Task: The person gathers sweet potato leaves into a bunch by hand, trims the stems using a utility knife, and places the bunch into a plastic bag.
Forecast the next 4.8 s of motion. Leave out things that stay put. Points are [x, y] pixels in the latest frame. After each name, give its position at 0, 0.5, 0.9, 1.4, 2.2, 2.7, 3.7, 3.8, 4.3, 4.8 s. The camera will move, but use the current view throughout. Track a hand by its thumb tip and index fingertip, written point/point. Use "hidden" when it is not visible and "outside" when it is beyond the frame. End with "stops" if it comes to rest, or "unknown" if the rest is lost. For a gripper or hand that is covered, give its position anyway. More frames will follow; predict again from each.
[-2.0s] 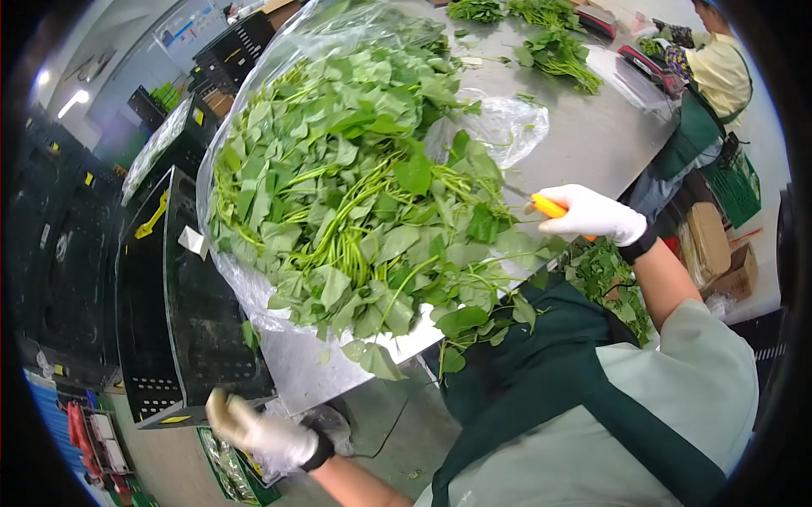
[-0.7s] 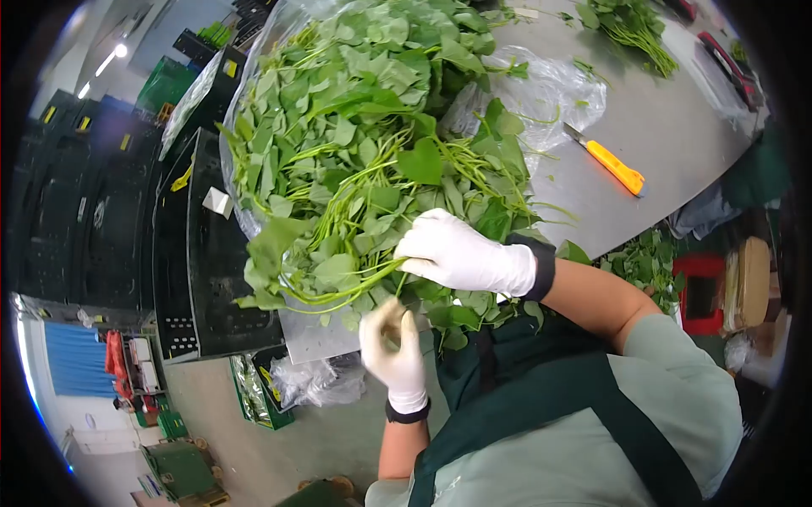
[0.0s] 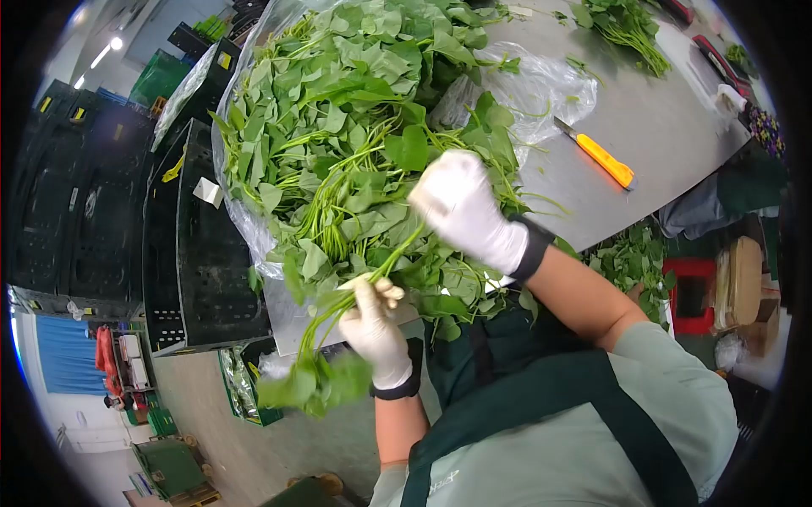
bunch of sweet potato leaves: [332, 323] [303, 319] [298, 318] [324, 304] [331, 328] [313, 293] [305, 307] [290, 309] [318, 307] [344, 308]
left hand: [359, 279]/[371, 276] [355, 288]/[362, 285] [326, 303]/[333, 298] [355, 308]/[365, 280] [365, 299]/[379, 281] [363, 249]/[364, 223] [336, 289]/[342, 280] [312, 296]/[321, 276] [331, 302]/[342, 285] [375, 293]/[399, 284]
right hand: [417, 199]/[423, 198] [401, 277]/[401, 270] [461, 225]/[462, 219] [394, 312]/[405, 305] [374, 168]/[374, 160] [399, 235]/[392, 225] [453, 255]/[468, 252] [492, 213]/[500, 215] [394, 192]/[391, 175] [362, 213]/[357, 200]

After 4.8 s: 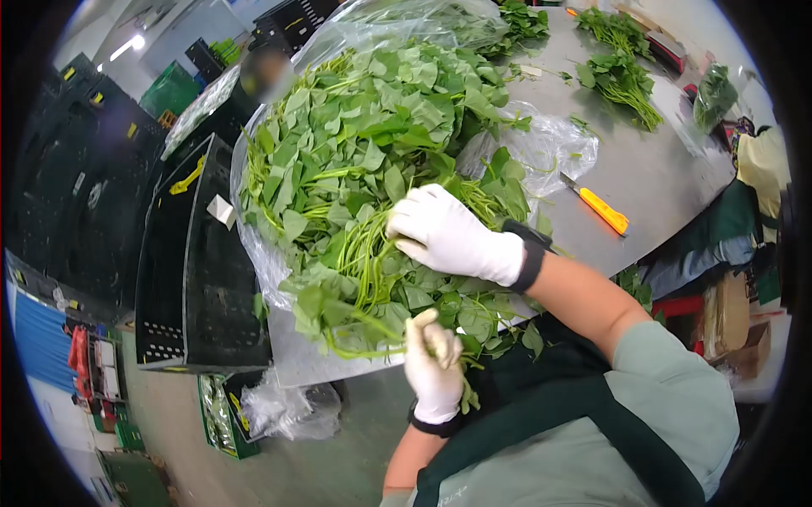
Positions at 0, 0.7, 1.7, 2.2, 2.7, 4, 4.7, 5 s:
bunch of sweet potato leaves: [368, 338] [379, 351] [366, 349] [362, 341] [303, 364] [336, 372] [341, 363] [346, 348]
left hand: [406, 323]/[432, 314] [416, 323]/[418, 306] [399, 319]/[409, 303] [377, 328]/[398, 302] [311, 344]/[332, 351] [412, 341]/[419, 342] [430, 335]/[403, 324] [424, 331]/[432, 331]
right hand: [401, 246]/[399, 233] [430, 296]/[414, 268] [379, 154]/[362, 140] [432, 336]/[425, 327] [509, 229]/[506, 215] [410, 347]/[406, 330] [417, 345]/[398, 337] [430, 327]/[434, 318]

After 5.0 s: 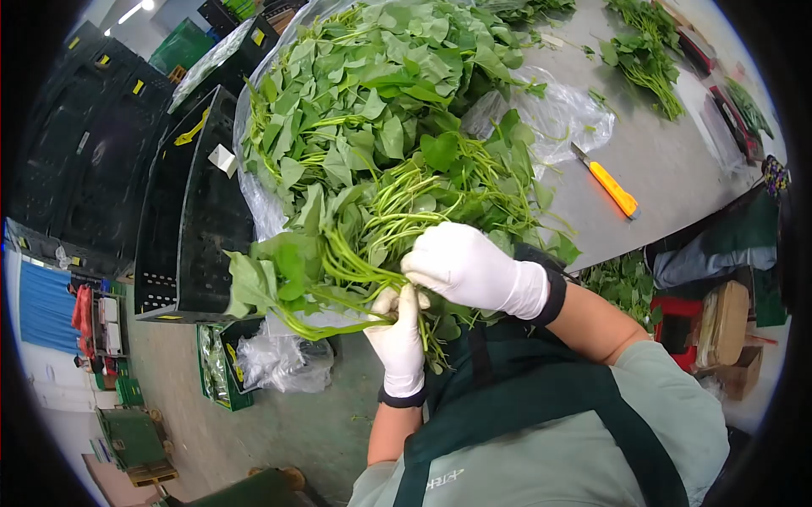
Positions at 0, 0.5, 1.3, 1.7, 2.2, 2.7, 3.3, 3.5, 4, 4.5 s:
bunch of sweet potato leaves: [327, 298] [344, 299] [340, 314] [353, 311] [297, 363] [323, 309] [313, 277] [316, 256] [305, 289] [332, 296]
left hand: [410, 287]/[418, 287] [386, 288]/[398, 276] [379, 298]/[412, 303] [342, 334]/[366, 304] [288, 357]/[301, 348] [337, 291]/[346, 261] [325, 257]/[345, 230] [335, 221]/[345, 195] [322, 252]/[341, 234] [341, 265]/[358, 258]
right hand: [413, 282]/[419, 273] [419, 317]/[432, 291] [422, 316]/[430, 290] [431, 330]/[444, 311] [370, 238]/[379, 229] [354, 174]/[360, 165] [390, 132]/[387, 149] [412, 76]/[406, 92] [421, 105]/[409, 108] [403, 267]/[387, 258]

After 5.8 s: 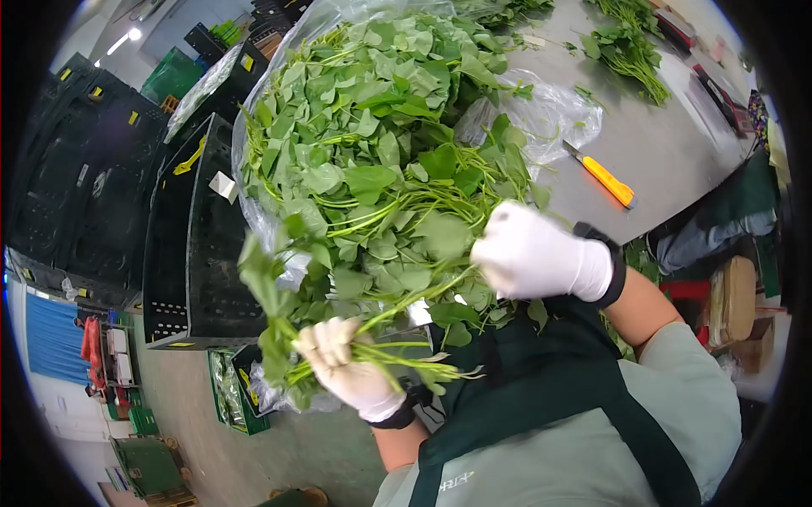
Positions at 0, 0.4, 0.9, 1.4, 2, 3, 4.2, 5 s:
bunch of sweet potato leaves: [317, 349] [323, 357] [334, 383] [361, 344] [329, 350] [361, 339] [346, 326] [342, 331]
left hand: [295, 339]/[317, 361] [312, 349]/[326, 356] [332, 370]/[347, 365] [380, 328]/[390, 321] [323, 345]/[344, 349] [361, 327]/[372, 318] [377, 314]/[370, 291] [356, 319]/[364, 307]
right hand: [492, 268]/[497, 262] [505, 230]/[494, 215] [420, 273]/[402, 268] [429, 326]/[407, 321] [475, 313]/[481, 307] [415, 203]/[418, 190] [412, 325]/[415, 307] [521, 192]/[531, 181]

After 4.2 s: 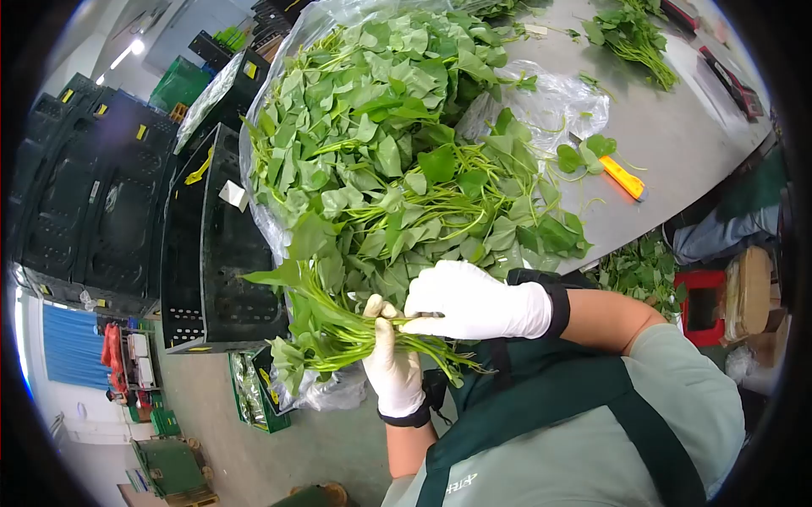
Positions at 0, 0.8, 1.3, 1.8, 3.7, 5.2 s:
bunch of sweet potato leaves: [349, 332] [346, 337] [335, 347] [339, 343] [372, 316] [346, 334]
left hand: [379, 321]/[373, 297] [360, 325]/[367, 313] [330, 348]/[346, 350] [345, 336]/[359, 342] [390, 306]/[393, 310] [367, 321]/[386, 322]
right hand: [412, 331]/[416, 312] [521, 193]/[532, 181] [444, 211]/[455, 202] [443, 144]/[443, 143] [653, 191]/[652, 194] [456, 164]/[443, 174]

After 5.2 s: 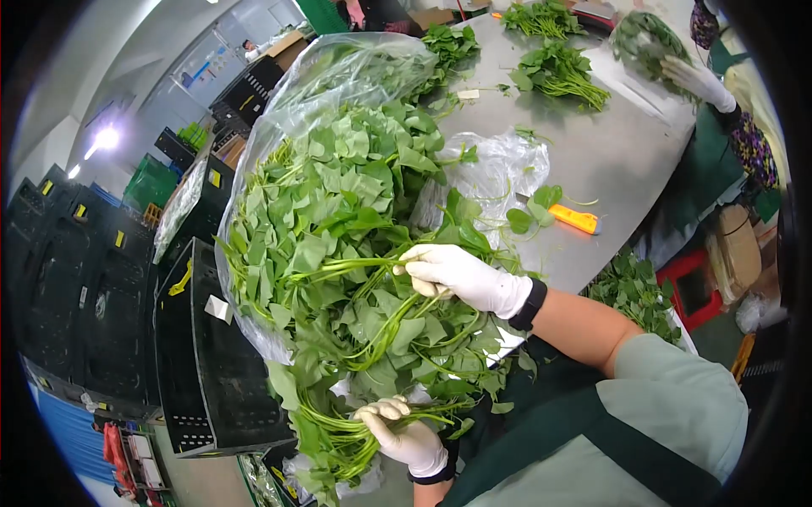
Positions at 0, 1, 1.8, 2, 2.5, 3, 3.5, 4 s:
bunch of sweet potato leaves: [345, 428] [320, 425] [348, 424] [354, 424] [344, 448] [353, 428] [362, 421] [359, 423]
left hand: [361, 415]/[378, 413] [323, 416]/[332, 404] [351, 422]/[366, 419] [346, 427]/[359, 423] [341, 447]/[352, 440] [362, 409]/[361, 398] [359, 410]/[375, 392] [363, 406]/[372, 397]
right hand: [409, 268]/[400, 277] [428, 294]/[425, 278] [430, 395]/[441, 380] [448, 388]/[456, 370] [395, 330]/[389, 320] [396, 328]/[385, 321] [413, 376]/[401, 370] [432, 368]/[436, 362]

